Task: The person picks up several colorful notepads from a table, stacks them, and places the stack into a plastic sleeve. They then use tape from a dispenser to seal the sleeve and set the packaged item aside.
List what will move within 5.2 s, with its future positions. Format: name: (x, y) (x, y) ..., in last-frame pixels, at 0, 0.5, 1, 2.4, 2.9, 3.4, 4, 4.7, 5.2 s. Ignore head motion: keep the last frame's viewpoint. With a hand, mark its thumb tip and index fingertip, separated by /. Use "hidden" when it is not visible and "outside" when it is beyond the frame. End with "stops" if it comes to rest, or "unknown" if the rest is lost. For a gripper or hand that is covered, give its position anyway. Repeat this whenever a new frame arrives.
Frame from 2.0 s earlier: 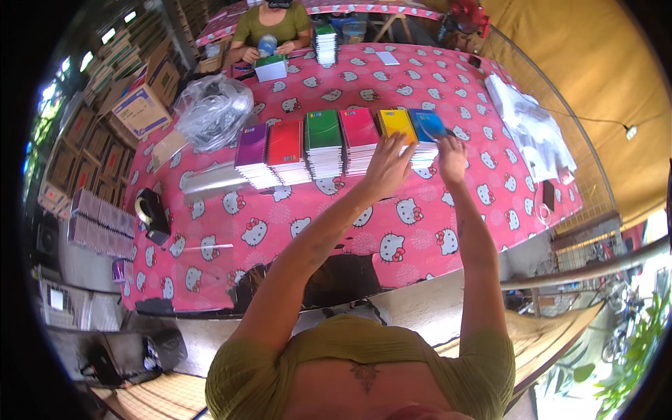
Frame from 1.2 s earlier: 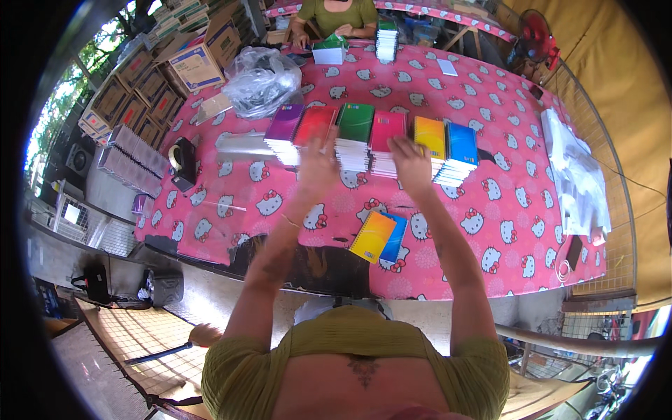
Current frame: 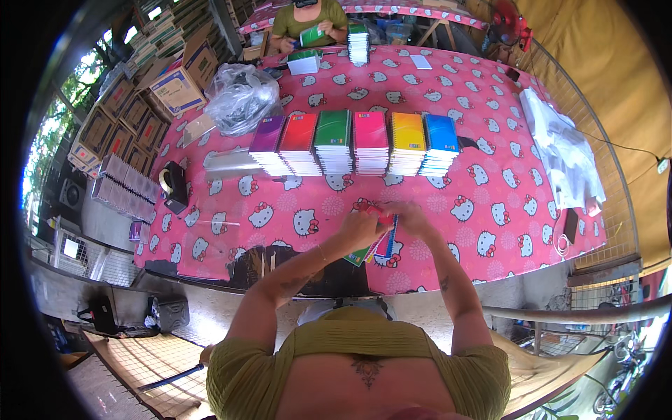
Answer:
stack of colorful notepads: hidden hidden hidden hidden hidden (351, 237) (305, 240) (309, 256) (315, 257)
yellow notepad: (407, 131) (385, 201) (377, 252) (377, 252) (377, 252) hidden hidden hidden hidden
red notepad: (298, 132) (306, 134) (365, 233) (365, 233) (365, 233) hidden hidden hidden hidden
purple notepad: (267, 134) (267, 134) (267, 134) (273, 130) (358, 239) hidden hidden hidden hidden
green notepad: (333, 127) (333, 127) (333, 127) (341, 123) (383, 223) hidden hidden hidden hidden
left hand: (388, 217)/(372, 215) (293, 156)/(298, 135) (330, 158)/(331, 134) (260, 153)/(259, 134) (372, 219)/(364, 210) (337, 238)/(340, 223) (310, 254)/(303, 219) (314, 273)/(309, 238) (323, 280)/(318, 234)
right hand: (398, 213)/(385, 205) (405, 208)/(398, 200) (396, 197)/(397, 184) (336, 152)/(336, 128) (396, 220)/(390, 210) (362, 226)/(363, 221) (303, 255)/(336, 219) (300, 270)/(324, 239) (311, 268)/(327, 243)

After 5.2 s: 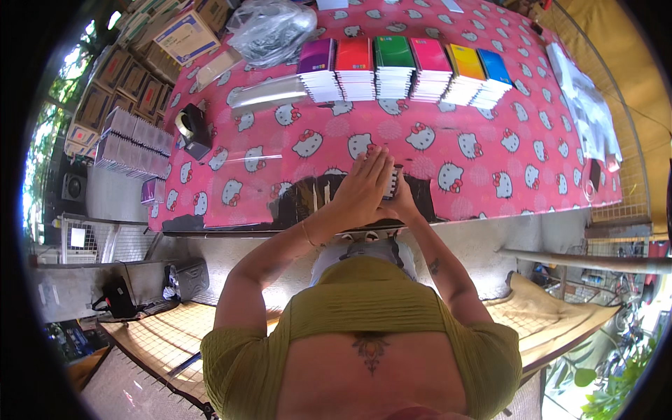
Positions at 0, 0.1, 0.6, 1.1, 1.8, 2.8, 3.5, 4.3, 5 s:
stack of colorful notepads: (384, 184) (385, 184) (233, 174) (268, 164) (260, 161) stops
clear plastic wrapping sheet: (239, 184) (239, 184) (251, 193) (275, 192) (270, 198) (269, 156) (266, 152) (260, 162) (259, 162)
left hand: (393, 209)/(392, 157) (387, 205)/(386, 157) (230, 166)/(230, 167) (268, 156)/(261, 162) (252, 210)/(250, 205) (275, 132)/(273, 130) (273, 127)/(274, 122) (262, 174)/(265, 161) (240, 162)/(239, 155)
right hand: (369, 201)/(385, 173) (371, 201)/(385, 173) (282, 177)/(282, 145) (312, 178)/(307, 146) (298, 210)/(296, 202) (264, 197)/(260, 175) (267, 194)/(259, 174) (275, 167)/(273, 153) (277, 161)/(272, 155)

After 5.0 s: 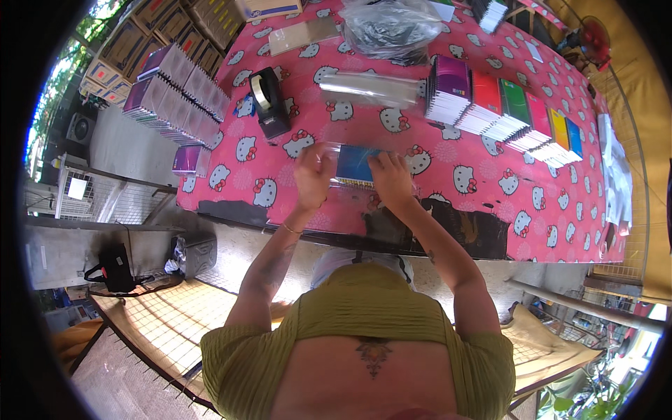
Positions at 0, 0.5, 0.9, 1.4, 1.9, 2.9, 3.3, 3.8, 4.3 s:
stack of colorful notepads: (362, 165) (362, 165) (362, 165) (362, 165) (362, 165) (362, 165) (362, 165) (362, 165) (376, 161)
clear plastic wrapping sheet: (359, 165) (358, 166) (364, 160) (363, 166) (366, 162) (361, 166) (362, 164) (365, 164) (375, 160)
left hand: (333, 157)/(331, 149) (335, 155)/(334, 150) (363, 168)/(368, 154) (358, 179)/(364, 170) (361, 181)/(365, 165) (264, 127)/(260, 126) (258, 132)/(256, 135) (359, 169)/(342, 173) (361, 176)/(362, 162)
right hand: (376, 168)/(372, 159) (376, 167)/(372, 159) (376, 167)/(377, 160) (367, 191)/(369, 172) (374, 188)/(375, 168) (372, 189)/(375, 171) (373, 189)/(375, 172) (369, 191)/(372, 173) (392, 123)/(384, 139)

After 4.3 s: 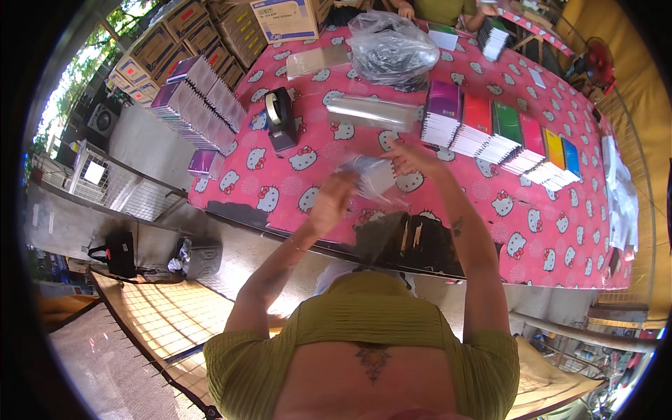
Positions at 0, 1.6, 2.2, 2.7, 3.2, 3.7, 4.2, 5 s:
stack of colorful notepads: (371, 175) (354, 161) (365, 171) (366, 171) (365, 173) (372, 168) stops
clear plastic wrapping sheet: (371, 175) (354, 153) (369, 161) (368, 162) (367, 164) (373, 163) stops
left hand: (356, 188)/(358, 175) (344, 152)/(351, 143) (378, 151)/(383, 133) (359, 161)/(365, 147) (366, 159)/(363, 148) (287, 122)/(275, 119) (278, 144)/(276, 146) (379, 138)/(373, 117)
right hand: (388, 141)/(383, 158) (349, 169)/(354, 147) (369, 186)/(371, 168) (369, 167)/(369, 145) (374, 168)/(374, 149) (379, 160)/(390, 144) (379, 160)/(389, 146) (402, 166)/(406, 162)

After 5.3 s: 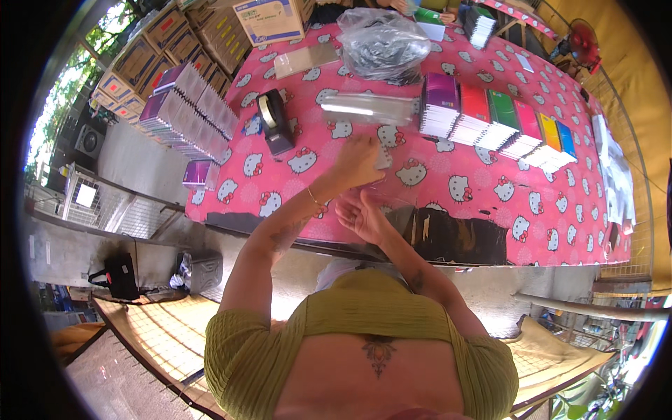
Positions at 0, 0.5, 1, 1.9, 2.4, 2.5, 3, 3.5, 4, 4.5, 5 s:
stack of colorful notepads: (373, 163) (375, 172) (365, 172) (375, 176) (374, 181) (376, 175) (375, 183) (376, 177) stops
clear plastic wrapping sheet: (375, 161) (375, 169) (365, 168) (375, 171) (375, 173) (377, 168) (376, 175) (378, 169) stops
left hand: (383, 176)/(373, 139) (362, 165)/(357, 148) (271, 130)/(269, 129) (355, 155)/(359, 151) (383, 152)/(380, 123) (373, 148)/(366, 125) (371, 185)/(372, 164) (372, 160)/(369, 149) (276, 128)/(275, 130) (340, 147)/(339, 139) (363, 140)/(370, 143)
right hand: (363, 194)/(347, 197) (381, 177)/(382, 155) (353, 175)/(355, 154) (397, 178)/(408, 150) (379, 191)/(381, 170) (387, 163)/(389, 151) (381, 183)/(381, 156) (382, 169)/(386, 150) (383, 167)/(387, 152) (381, 168)/(385, 151) (390, 169)/(402, 144)

